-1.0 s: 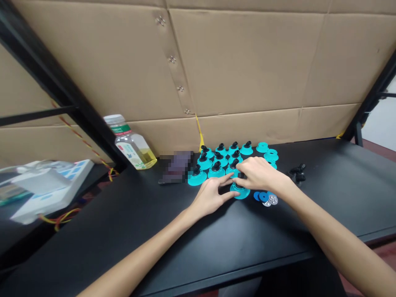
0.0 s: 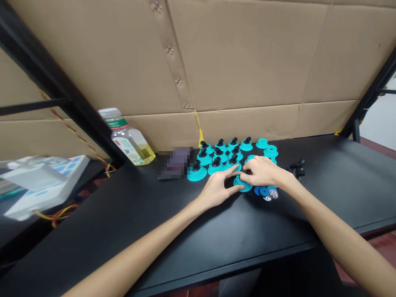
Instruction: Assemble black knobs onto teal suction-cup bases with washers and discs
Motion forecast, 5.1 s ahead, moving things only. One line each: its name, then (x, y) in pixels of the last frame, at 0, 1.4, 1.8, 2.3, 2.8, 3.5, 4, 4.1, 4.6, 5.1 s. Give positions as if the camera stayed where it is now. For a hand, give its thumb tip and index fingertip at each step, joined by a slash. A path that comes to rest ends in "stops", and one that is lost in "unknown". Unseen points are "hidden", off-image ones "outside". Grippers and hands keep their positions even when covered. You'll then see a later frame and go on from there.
right hand: (244, 174)/(254, 180) (239, 170)/(245, 174) (237, 162)/(257, 174) (234, 176)/(259, 174) (242, 180)/(239, 177) (236, 164)/(256, 174) (238, 173)/(258, 177) (238, 171)/(261, 177) (238, 178)/(243, 181) (236, 164)/(251, 174)

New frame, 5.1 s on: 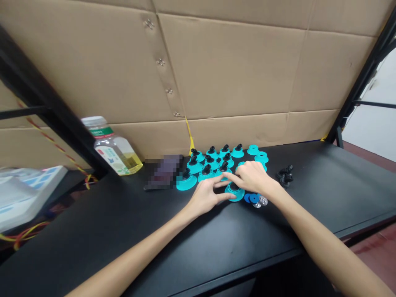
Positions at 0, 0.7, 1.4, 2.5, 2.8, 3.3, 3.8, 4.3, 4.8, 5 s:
teal suction-cup base: (235, 193) (233, 192) (231, 193) (223, 186) (243, 158) (240, 162) stops
black knob: (234, 186) (233, 185) (231, 184) (223, 174) (245, 151) (242, 152) stops
left hand: (235, 197)/(233, 176) (233, 194)/(231, 177) (235, 194)/(230, 171) (229, 188)/(222, 162) (222, 178)/(222, 168) (225, 185)/(228, 184) stops
right hand: (225, 172)/(241, 182) (228, 181)/(244, 187) (225, 181)/(240, 187) (222, 172)/(233, 182) (244, 146)/(252, 158) (237, 151)/(245, 156) (239, 161)/(245, 161) (241, 156)/(243, 154) (242, 163)/(246, 162) (240, 172)/(243, 172)

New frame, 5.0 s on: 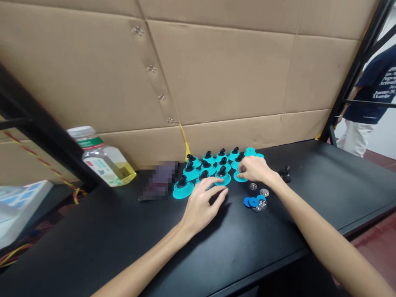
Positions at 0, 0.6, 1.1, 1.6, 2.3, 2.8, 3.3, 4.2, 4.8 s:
teal suction-cup base: (240, 176) (228, 191) stops
perforated metal disc: (252, 186) (252, 186) (252, 186) (253, 185) (230, 186) (227, 183) (229, 189) stops
left hand: (225, 191)/(228, 190) (233, 195)/(228, 177) (231, 198)/(230, 178) (232, 197)/(231, 178) (229, 191)/(232, 187) (225, 186)/(228, 186) (231, 199)/(226, 181) (229, 197)/(225, 175) (229, 197)/(226, 176)
right hand: (239, 175)/(242, 175) (227, 193)/(232, 193) (258, 186)/(256, 182) (256, 189)/(254, 183) (232, 186)/(235, 186) (225, 186)/(229, 187) (228, 189)/(231, 188) (228, 191)/(228, 190) (231, 190)/(230, 194)

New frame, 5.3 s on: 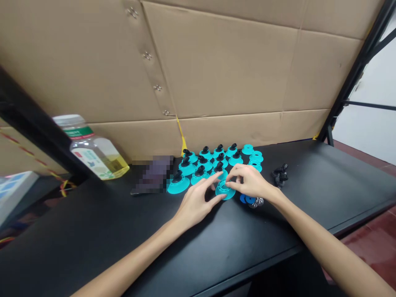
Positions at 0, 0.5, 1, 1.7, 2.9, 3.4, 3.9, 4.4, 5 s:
blue washer: (250, 200) (250, 200) (250, 200) (250, 200) (250, 200) (250, 200) (248, 192) (248, 178) (246, 176)
left hand: (225, 194)/(222, 172) (222, 191)/(225, 177) (222, 191)/(224, 179) (221, 191)/(225, 185) (227, 193)/(226, 189) stops
right hand: (227, 184)/(227, 184) (226, 173)/(224, 171) (226, 173)/(226, 169) (226, 169)/(228, 170) (248, 155)/(247, 160) (249, 200)/(248, 193) (248, 198)/(252, 191) (248, 181)/(249, 180) (247, 178)/(245, 177)

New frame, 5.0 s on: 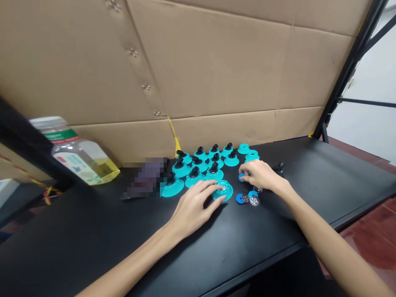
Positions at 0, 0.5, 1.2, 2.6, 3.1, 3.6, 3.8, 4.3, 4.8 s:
blue washer: (242, 177) (226, 182) (218, 186) (222, 186) (221, 187) (222, 186) (223, 186) (221, 190) (221, 190)
left hand: (223, 198)/(224, 189) (219, 190)/(221, 187) (213, 188)/(218, 187) (221, 196)/(219, 184) stops
right hand: (243, 178)/(241, 177) (228, 184)/(229, 183) (220, 186)/(221, 186) (221, 192)/(221, 184) (222, 193)/(222, 185) (226, 184)/(223, 184) (228, 186)/(223, 183) (228, 175)/(228, 176) (244, 181)/(244, 183)

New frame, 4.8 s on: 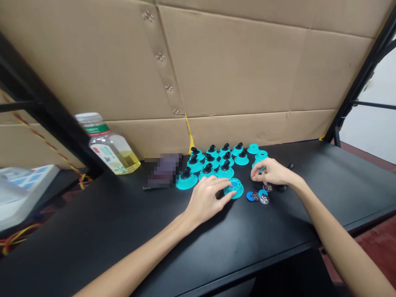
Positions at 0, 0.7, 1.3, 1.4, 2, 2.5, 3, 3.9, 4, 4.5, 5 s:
small black rubber ring: (251, 184) (251, 184) (250, 183) (249, 184) (249, 183) (249, 183) (247, 181) (231, 179) stops
left hand: (235, 191)/(233, 188) (232, 190)/(231, 173) (232, 190)/(231, 172) (232, 190)/(231, 173) (232, 190)/(231, 172) (232, 189)/(231, 172) (232, 189)/(231, 172) (234, 190)/(230, 177) (234, 190)/(230, 179) (234, 189)/(231, 184) (235, 189)/(232, 185)
right hand: (255, 179)/(254, 181) (252, 179)/(252, 179) (251, 182)/(251, 183) (250, 184)/(249, 182) (250, 185)/(250, 184) (248, 187)/(249, 181) (247, 184)/(249, 183) (233, 178)/(231, 180) (234, 178)/(231, 180) (235, 180)/(232, 179) (238, 180)/(234, 178)

